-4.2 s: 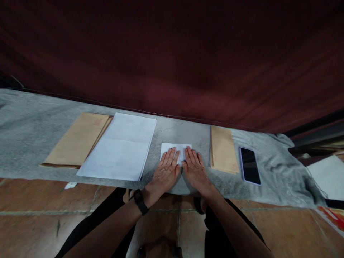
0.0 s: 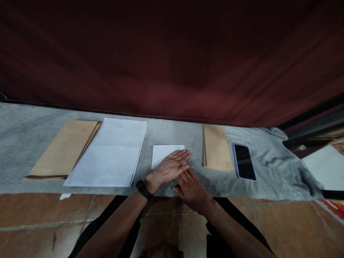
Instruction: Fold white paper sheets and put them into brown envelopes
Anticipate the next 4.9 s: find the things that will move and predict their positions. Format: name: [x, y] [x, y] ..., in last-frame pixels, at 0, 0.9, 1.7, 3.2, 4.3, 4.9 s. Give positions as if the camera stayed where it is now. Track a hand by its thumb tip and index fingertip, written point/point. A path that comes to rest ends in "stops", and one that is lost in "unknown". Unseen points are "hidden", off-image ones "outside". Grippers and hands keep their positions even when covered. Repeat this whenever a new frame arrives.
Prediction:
left hand: [188, 166]/[192, 156] [188, 181]/[187, 165] [176, 181]/[172, 163] [166, 168]/[165, 154] [154, 155]/[153, 148] [157, 153]/[158, 148]
right hand: [173, 188]/[173, 173] [182, 165]/[178, 157] [173, 170]/[176, 154] [172, 166]/[173, 152] [165, 174]/[170, 156] [172, 168]/[169, 154]

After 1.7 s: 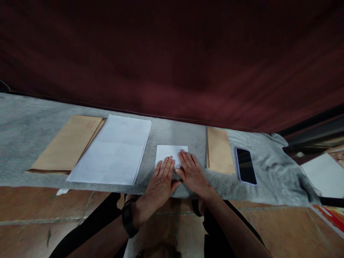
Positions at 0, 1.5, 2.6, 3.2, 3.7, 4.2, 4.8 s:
folded white paper: [172, 156] [172, 156] [171, 158] [172, 157] [184, 152] [183, 155] [174, 157]
left hand: [178, 181]/[175, 163] [170, 168]/[169, 154] [158, 155]/[156, 147] [163, 152]/[162, 147] [172, 159]/[170, 150] [167, 159]/[167, 147] [160, 149]/[157, 137]
right hand: [177, 170]/[179, 155] [175, 166]/[177, 152] [168, 174]/[174, 156] [176, 168]/[173, 154] [189, 154]/[185, 153] [192, 153]/[194, 151] [187, 163]/[186, 163]

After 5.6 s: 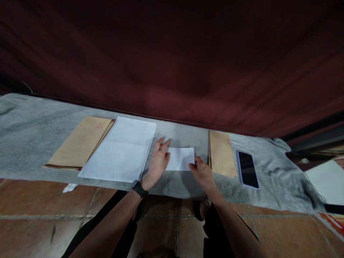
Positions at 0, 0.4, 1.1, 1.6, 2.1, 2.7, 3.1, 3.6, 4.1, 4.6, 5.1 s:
left hand: [166, 153]/[170, 141] [185, 171]/[183, 156] [180, 176]/[183, 161] [174, 170]/[173, 156] [170, 168]/[169, 153] [168, 164]/[169, 151] [170, 162]/[168, 151] [168, 163]/[166, 150] [168, 163]/[166, 150] [168, 162]/[168, 150] [183, 181]/[179, 161]
right hand: [192, 165]/[193, 162] [192, 166]/[195, 161] [179, 172]/[181, 159] [183, 169]/[186, 156] [185, 166]/[190, 153] [172, 164]/[172, 153] [176, 163]/[176, 151] [182, 163]/[184, 151] [189, 164]/[190, 152] [175, 171]/[176, 156] [177, 175]/[175, 161]

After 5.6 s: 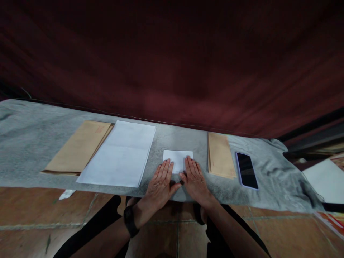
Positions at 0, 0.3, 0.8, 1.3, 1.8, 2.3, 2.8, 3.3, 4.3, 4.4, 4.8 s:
brown envelope: [80, 146] [80, 146] [80, 146] [80, 146] [80, 146] [80, 146] [80, 146] [80, 146] [84, 145] [84, 146] [103, 142]
left hand: [180, 184]/[174, 164] [175, 180]/[169, 163] [177, 169]/[179, 156] [177, 166]/[174, 153] [177, 168]/[173, 153] [175, 169]/[172, 154] [165, 166]/[165, 154] [112, 144]/[102, 136] [87, 150]/[64, 154] [87, 150]/[61, 153] unknown
right hand: [181, 174]/[186, 160] [183, 174]/[189, 160] [179, 166]/[181, 154] [181, 165]/[185, 154] [185, 167]/[190, 154] [188, 168]/[192, 155] [193, 168]/[194, 155] [176, 173]/[175, 161] stops

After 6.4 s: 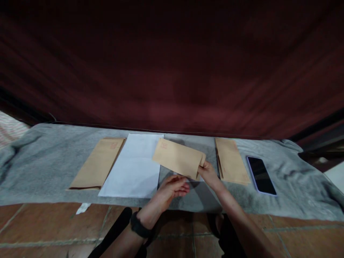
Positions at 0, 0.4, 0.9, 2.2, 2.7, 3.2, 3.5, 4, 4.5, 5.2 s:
folded white paper: [195, 181] [195, 181] [195, 181] [195, 181] [195, 181] [195, 181] [195, 181] [195, 181] [189, 170] [205, 151]
brown envelope: [178, 158] [180, 173] [179, 173] [187, 189] [189, 188] [183, 180] [173, 174] [167, 170] [156, 167] [156, 166]
left hand: [187, 179]/[186, 181] [185, 191]/[187, 162] [184, 189]/[188, 161] [183, 198]/[201, 179] [181, 194]/[196, 175] [177, 188]/[188, 167] [169, 182]/[175, 160] [167, 180]/[174, 157] [157, 175]/[160, 152] [156, 175]/[159, 152]
right hand: [191, 166]/[190, 164] [194, 175]/[192, 173] [194, 175]/[190, 170] unknown

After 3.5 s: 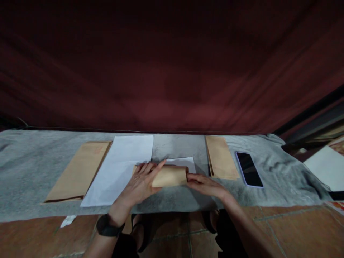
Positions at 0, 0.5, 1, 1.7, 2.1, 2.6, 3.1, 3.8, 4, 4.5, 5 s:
folded white paper: [181, 164] [181, 164] [180, 170] [194, 150] [189, 158] [186, 153] [184, 162] [187, 162] [188, 162] [191, 160] [193, 160]
brown envelope: [161, 176] [156, 173] [144, 170] [144, 169] [144, 169] [143, 168] [144, 166] [161, 168] [161, 168] [163, 166] [165, 165]
left hand: [159, 185]/[165, 161] [157, 182]/[162, 158] [146, 178]/[148, 154] [145, 178]/[147, 154] [146, 178]/[148, 154] [146, 177]/[147, 153] [147, 175]/[149, 152] [163, 178]/[166, 155] [162, 177]/[166, 154] [165, 176]/[168, 154] [165, 174]/[169, 154]
right hand: [188, 185]/[181, 187] [189, 168]/[185, 168] [187, 174]/[193, 165] [202, 158]/[201, 157] [200, 162]/[200, 161] [195, 158]/[194, 157] [193, 165]/[194, 170] [181, 167]/[178, 170] [182, 168]/[181, 170] [186, 165]/[186, 167] [185, 165]/[187, 165]

